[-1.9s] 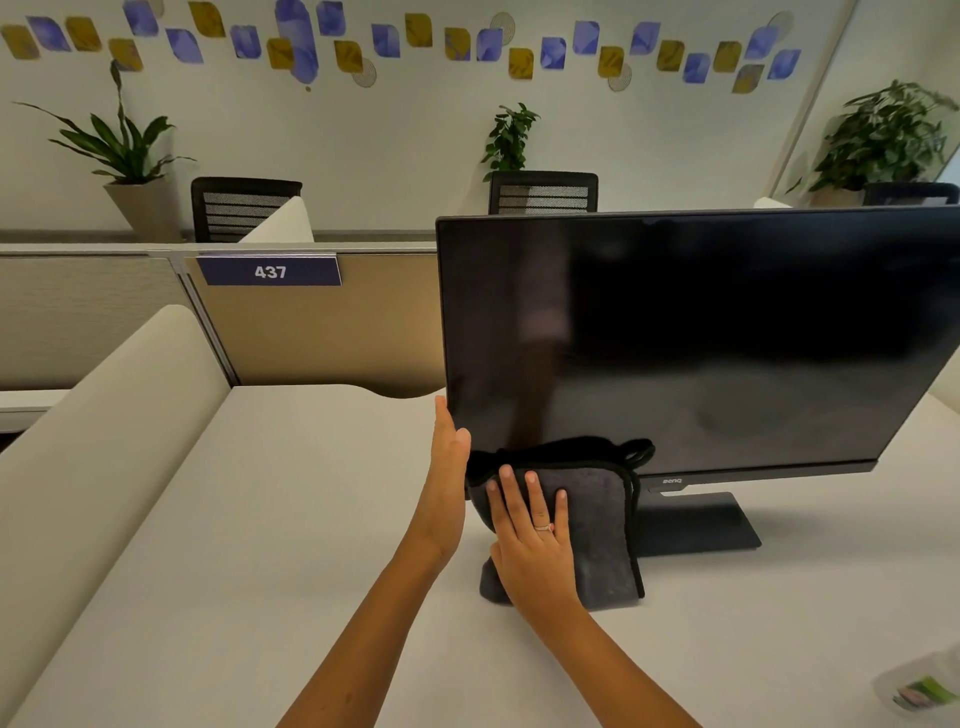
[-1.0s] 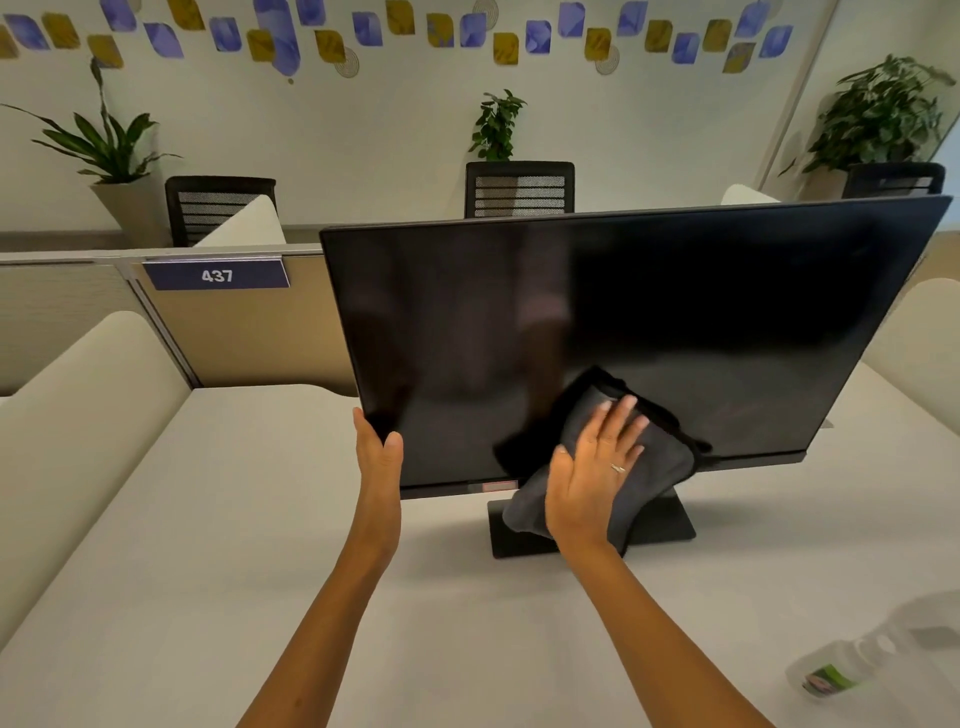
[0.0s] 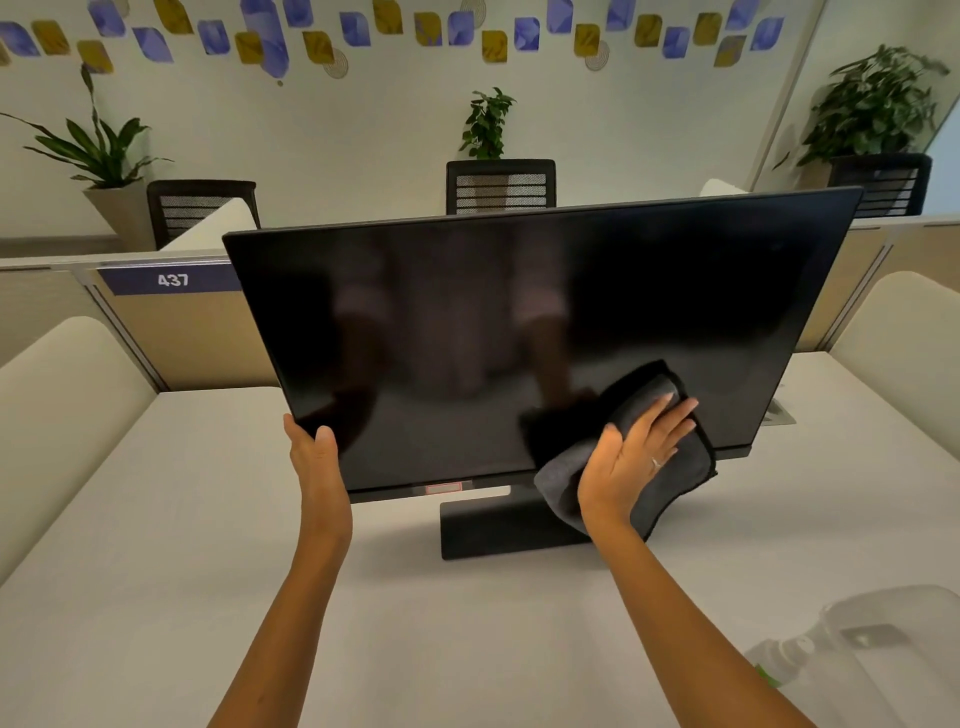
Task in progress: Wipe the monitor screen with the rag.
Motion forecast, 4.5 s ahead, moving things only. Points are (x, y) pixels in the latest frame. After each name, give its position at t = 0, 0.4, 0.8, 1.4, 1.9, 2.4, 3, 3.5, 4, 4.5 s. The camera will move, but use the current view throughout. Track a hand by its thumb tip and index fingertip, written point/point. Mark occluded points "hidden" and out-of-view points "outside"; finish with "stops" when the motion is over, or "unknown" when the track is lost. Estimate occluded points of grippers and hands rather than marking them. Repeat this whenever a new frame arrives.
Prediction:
gray and green cleaning rag: (630, 458) (544, 426) (505, 471) (610, 482) (613, 470) (694, 454) (678, 461) (796, 317) (754, 378) (694, 465)
left hand: (322, 430)/(289, 414) (312, 434)/(290, 409) (313, 432)/(292, 406) (474, 264)/(442, 181) (594, 248)/(578, 196) (586, 248)/(583, 196) (572, 258)/(581, 201) (575, 259)/(587, 201) (583, 258)/(591, 202) (575, 257)/(593, 202)
right hand: (610, 422)/(666, 393) (461, 413)/(484, 350) (440, 496)/(418, 439) (573, 446)/(618, 408) (615, 423)/(669, 406) (715, 410)/(768, 405) (691, 420)/(742, 411) (774, 266)/(829, 226) (743, 337)/(794, 316) (703, 413)/(749, 412)

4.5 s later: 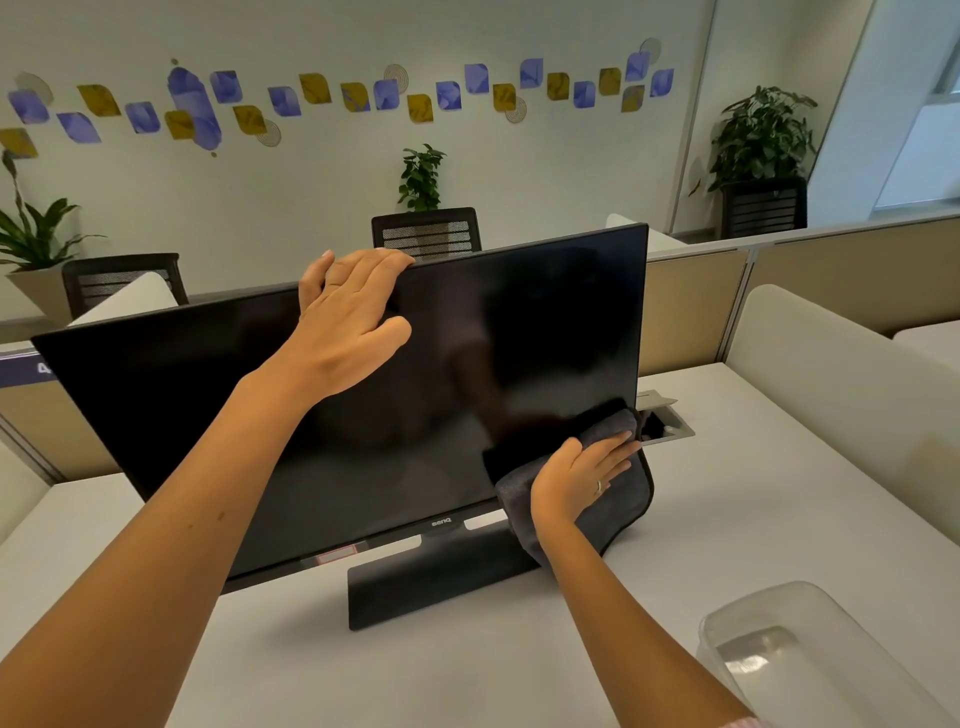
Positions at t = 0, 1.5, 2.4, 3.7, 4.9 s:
gray and green cleaning rag: (578, 492) (592, 341) (497, 409) (452, 378) (267, 519)
left hand: (393, 315)/(411, 262) (383, 321)/(407, 263) (89, 375)/(65, 304) (77, 379)/(20, 303) outside/(70, 374)
right hand: (578, 441)/(623, 434) (540, 311)/(570, 251) (431, 372)/(460, 328) (398, 342)/(437, 284) (193, 541)/(172, 479)

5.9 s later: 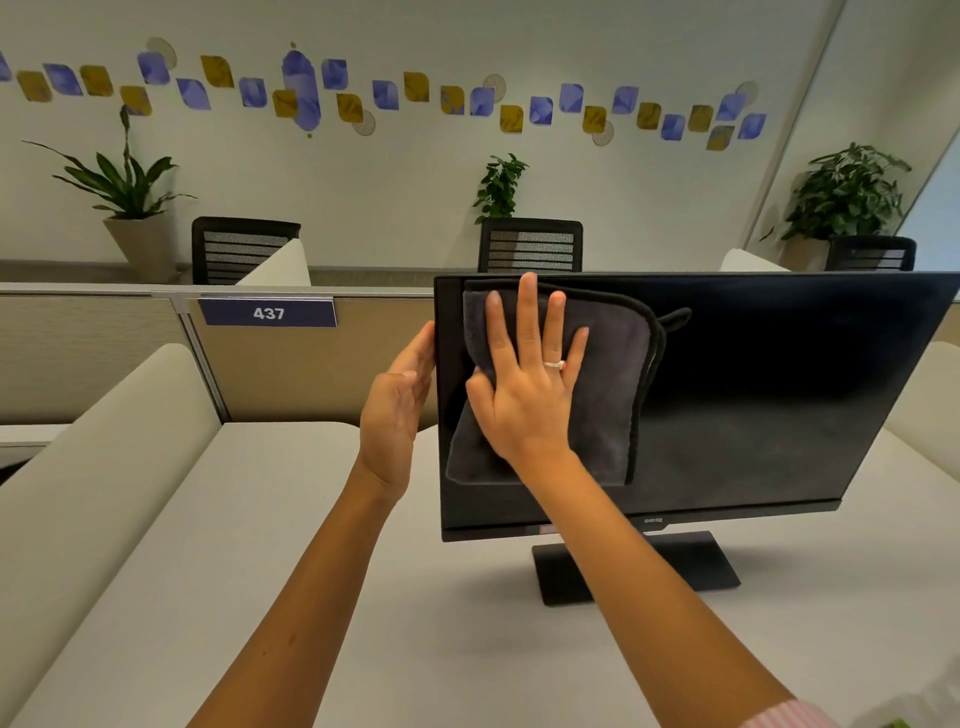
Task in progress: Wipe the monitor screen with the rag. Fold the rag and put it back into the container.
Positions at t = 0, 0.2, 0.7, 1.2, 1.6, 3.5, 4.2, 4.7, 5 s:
gray and green cleaning rag: (555, 387) (630, 373) (715, 390) (535, 446) (535, 526) hidden outside outside outside
left hand: (417, 375)/(437, 330) (431, 371)/(437, 326) (434, 386)/(426, 335) (426, 393)/(430, 339) (432, 405)/(430, 357) unknown
right hand: (486, 363)/(507, 290) (570, 346)/(605, 276) (681, 346)/(742, 298) (455, 435)/(463, 376) (462, 538)/(462, 478) unknown

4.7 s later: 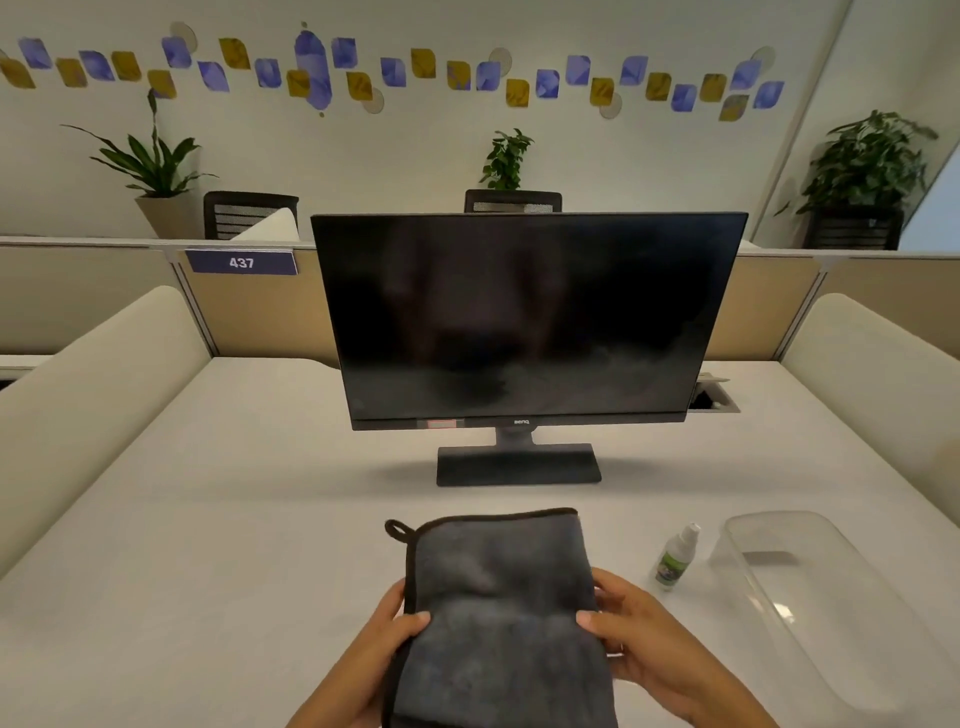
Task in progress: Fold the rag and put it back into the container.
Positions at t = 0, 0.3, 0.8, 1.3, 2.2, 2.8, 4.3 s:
gray and green cleaning rag: (499, 623) (492, 633) (525, 669) (741, 624) (907, 589) (853, 623) (853, 636)
left hand: (438, 619)/(436, 582) (410, 579)/(423, 585) (498, 634)/(523, 601) (733, 607)/(726, 569) (825, 646)/(781, 581) (821, 654)/(776, 582) (809, 649)/(754, 599)
right hand: (573, 614)/(558, 580) (590, 597)/(572, 603) (612, 558)/(600, 536) (810, 496)/(732, 518) (862, 560)/(859, 527) (833, 615)/(832, 543) (700, 542)/(677, 500)

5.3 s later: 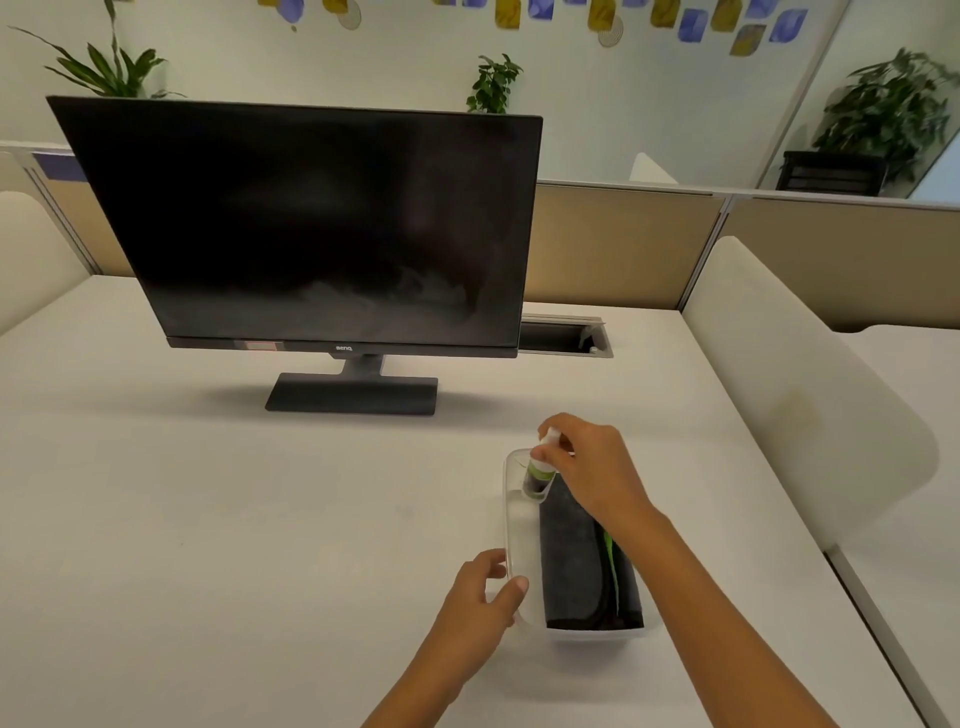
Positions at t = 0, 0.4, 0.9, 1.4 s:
small spray bottle with green label: (542, 467) (526, 482) (511, 487) (511, 487)
left hand: (526, 570)/(508, 546) (524, 568)/(506, 547) (460, 571)/(455, 548) (197, 563)/(196, 528)
right hand: (535, 443)/(540, 429) (519, 456)/(527, 446) (509, 439)/(525, 406) (389, 553)/(400, 515)

